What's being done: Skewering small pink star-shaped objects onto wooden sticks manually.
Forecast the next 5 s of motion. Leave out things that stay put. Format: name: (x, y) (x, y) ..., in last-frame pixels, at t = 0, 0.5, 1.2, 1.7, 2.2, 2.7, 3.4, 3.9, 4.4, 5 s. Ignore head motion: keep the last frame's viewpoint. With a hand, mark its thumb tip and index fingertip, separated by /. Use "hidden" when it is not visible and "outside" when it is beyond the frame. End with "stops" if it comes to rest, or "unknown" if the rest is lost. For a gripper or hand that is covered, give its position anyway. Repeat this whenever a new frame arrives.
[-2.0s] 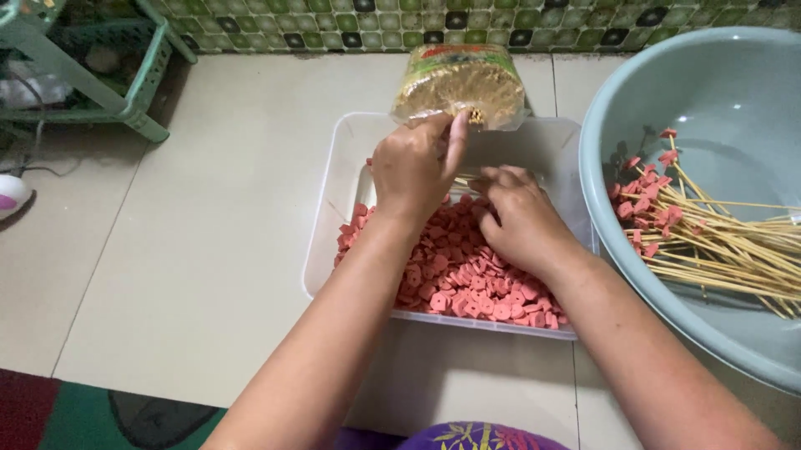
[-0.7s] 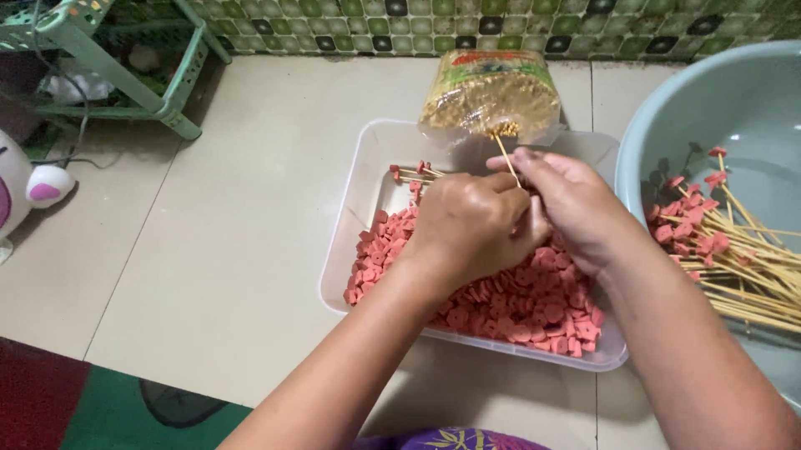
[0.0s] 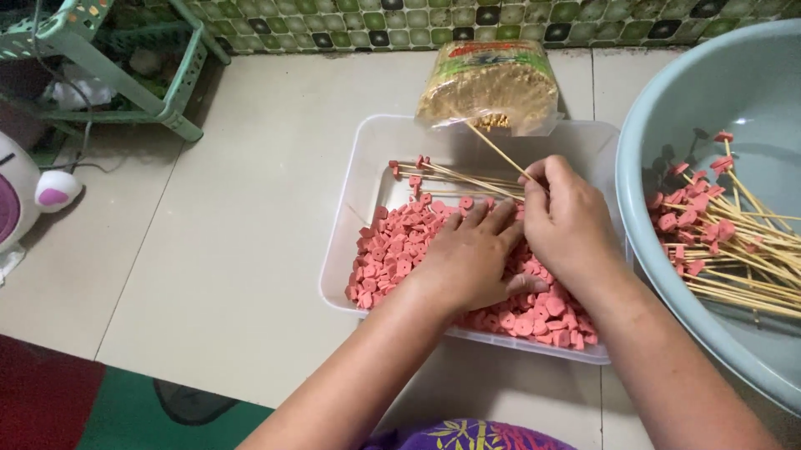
thin wooden skewer: (516, 167) (494, 155) (493, 159) (505, 172) (481, 165) (486, 176) (485, 181) (489, 182) (484, 174) hidden
left hand: (542, 282)/(520, 223) (488, 261)/(509, 242) (494, 261)/(510, 253) (487, 227)/(503, 220) (440, 149)/(438, 146) (427, 148)/(422, 148) (421, 150)/(417, 142) (429, 153)/(424, 143) (416, 156)/(413, 147) (456, 129)/(443, 113)
right hand: (530, 189)/(525, 183) (530, 191)/(526, 184) (526, 192)/(522, 184) (520, 188)/(518, 187) (518, 187)/(508, 186) (516, 196)/(503, 193) (518, 201)/(504, 201) (519, 200)/(505, 202) (531, 200)/(515, 205) (527, 216)/(519, 191)

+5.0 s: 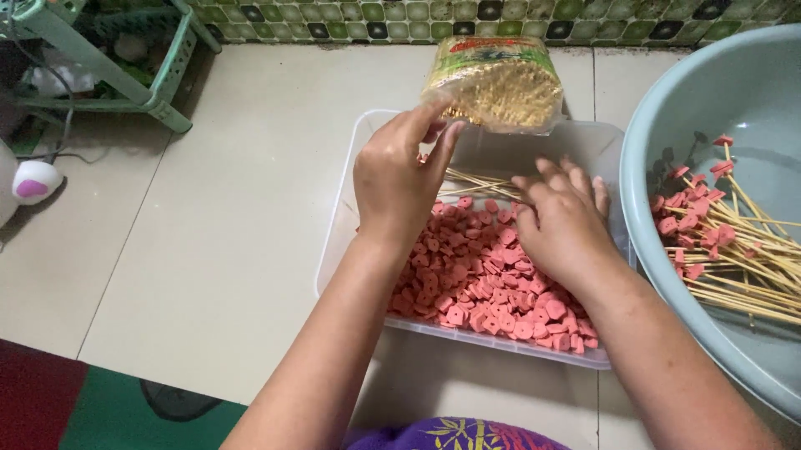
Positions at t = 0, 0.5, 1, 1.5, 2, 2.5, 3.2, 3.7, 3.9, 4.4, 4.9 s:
thin wooden skewer: hidden hidden hidden hidden (529, 156) (514, 169) (513, 160) (507, 162) (508, 163) (490, 161) (481, 163)
left hand: (458, 122)/(445, 105) (456, 121)/(449, 119) (476, 131)/(469, 126) (478, 114)/(463, 123) (555, 176)/(558, 177) (537, 249)/(543, 254) (517, 277)/(529, 233) (499, 259)/(511, 249) (499, 261)/(511, 250) (484, 198)/(507, 189) (431, 147)/(440, 129)
right hand: (527, 213)/(519, 187) (523, 211)/(515, 188) (520, 209)/(516, 188) (521, 205)/(516, 188) (526, 187)/(524, 154) (519, 191)/(514, 172) (526, 179)/(518, 177) (530, 182)/(520, 181) (530, 183)/(521, 182) (516, 175)/(517, 189) (513, 181)/(520, 198)

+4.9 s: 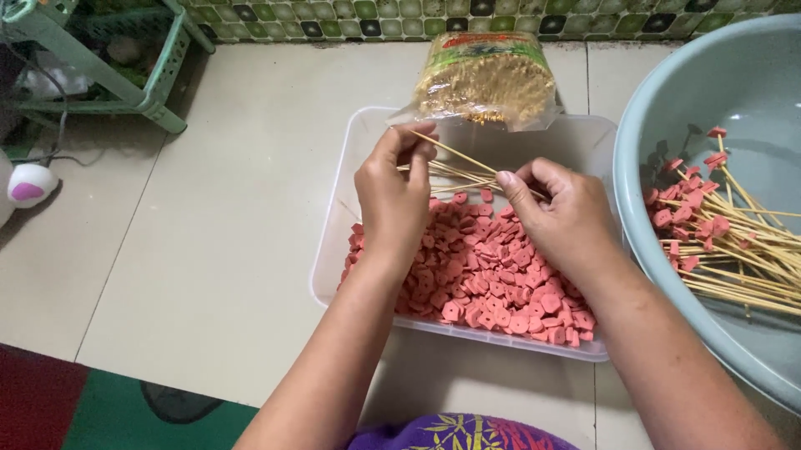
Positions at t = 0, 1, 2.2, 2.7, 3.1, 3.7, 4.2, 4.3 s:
thin wooden skewer: (473, 161) (472, 172) (474, 174) (479, 176) stops
small pink star-shaped piece: hidden (407, 133) (413, 138) (418, 141) (427, 143) (423, 147) (418, 157) (418, 157)
left hand: (422, 146)/(431, 128) (408, 143)/(406, 123) (413, 142)/(405, 130) (427, 146)/(414, 133) (431, 147)/(416, 132) (425, 152)/(414, 134) (417, 166)/(405, 152) (420, 171)/(407, 153)
right hand: (505, 179)/(512, 196) (506, 191)/(508, 207) (505, 191)/(509, 207) (508, 190)/(510, 208) (508, 190)/(512, 208) (508, 192)/(512, 189) (525, 198)/(511, 185) (520, 209)/(512, 192)

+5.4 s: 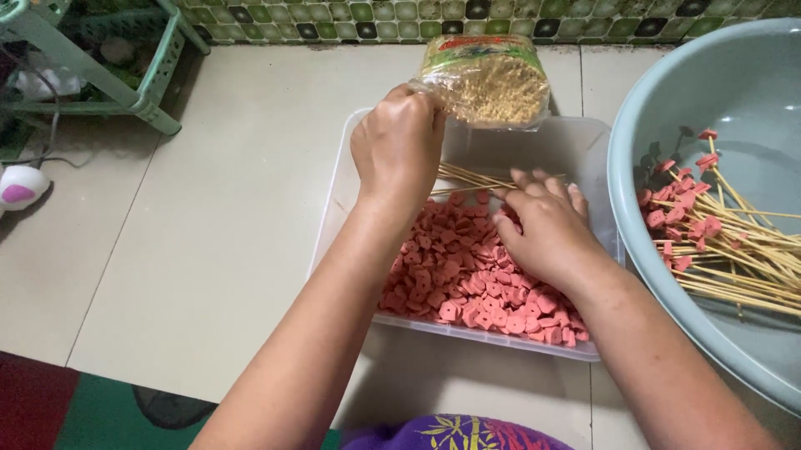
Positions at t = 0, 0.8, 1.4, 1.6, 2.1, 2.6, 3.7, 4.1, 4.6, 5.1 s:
thin wooden skewer: hidden hidden hidden hidden (467, 160) (487, 156) (469, 164) (476, 170) stops
left hand: (433, 117)/(430, 117) (414, 99)/(419, 130) (454, 101)/(456, 104) (469, 129)/(474, 127) (514, 258)/(527, 240) (522, 277)/(522, 263) (474, 249)/(484, 239) (456, 233)/(474, 229) (452, 232)/(452, 220) (465, 224)/(472, 219)
right hand: (503, 223)/(501, 199) (501, 219)/(497, 194) (504, 202)/(495, 185) (516, 196)/(500, 170) (540, 159)/(510, 157) (487, 200)/(485, 176) (507, 190)/(496, 189) (507, 191)/(496, 189) stops

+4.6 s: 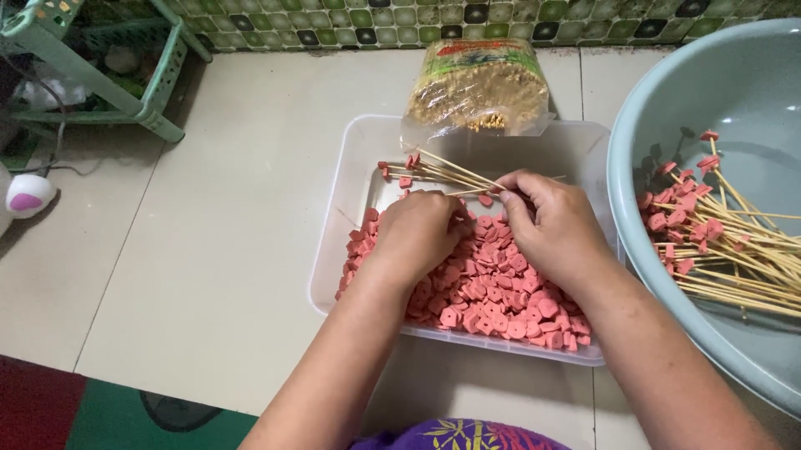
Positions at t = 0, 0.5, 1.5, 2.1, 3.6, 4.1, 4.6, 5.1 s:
small pink star-shaped piece: hidden hidden hidden (427, 161) (401, 144) (409, 145) (420, 144) (414, 152)
left hand: (453, 235)/(454, 224) (466, 228)/(473, 222) (472, 210)/(482, 191) (433, 168)/(424, 157) (410, 153)/(393, 135) (416, 153)/(402, 137) (424, 154)/(411, 139) (423, 155)/(409, 144)
right hand: (505, 197)/(493, 193) (503, 198)/(493, 192) (505, 189)/(489, 190) (504, 198)/(481, 182) (506, 209)/(479, 181) (506, 198)/(481, 185) stops

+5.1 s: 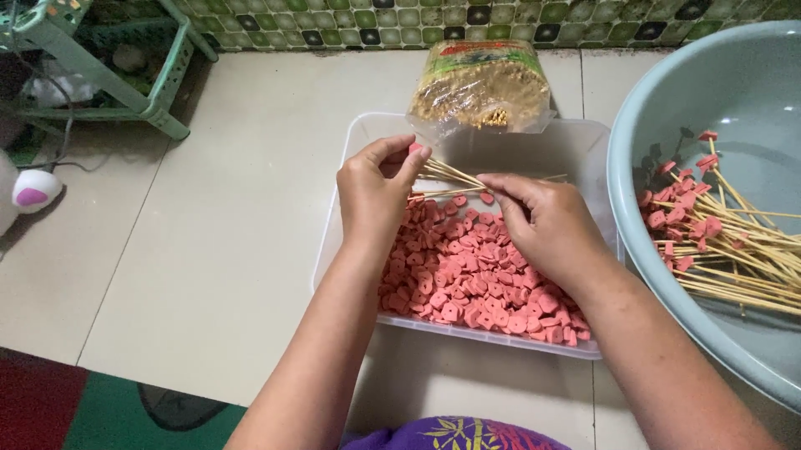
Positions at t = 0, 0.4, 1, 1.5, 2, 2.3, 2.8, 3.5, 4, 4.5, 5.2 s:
small bunch of pink-tipped skewers: (456, 181) (456, 181) (456, 181) (456, 181) (481, 167) (492, 169) (496, 167) (494, 164) (494, 168) (513, 168) (501, 159)
left hand: (424, 152)/(410, 141) (423, 156)/(412, 145) (417, 155)/(409, 154) (424, 151)/(416, 143) (454, 177)/(445, 143) (459, 183)/(471, 178) (456, 181)/(476, 183) (472, 187)/(475, 165) (494, 112)/(481, 104) (484, 170)/(472, 172) (460, 177)/(476, 175)
right hand: (501, 200)/(479, 186) (503, 202)/(498, 173) (496, 195)/(487, 187) (516, 191)/(495, 196) (513, 213)/(493, 209) (534, 209)/(511, 205) (526, 205)/(509, 197) (512, 221)/(522, 186) (523, 219)/(511, 198) (507, 226)/(503, 211) (496, 217)/(513, 197)

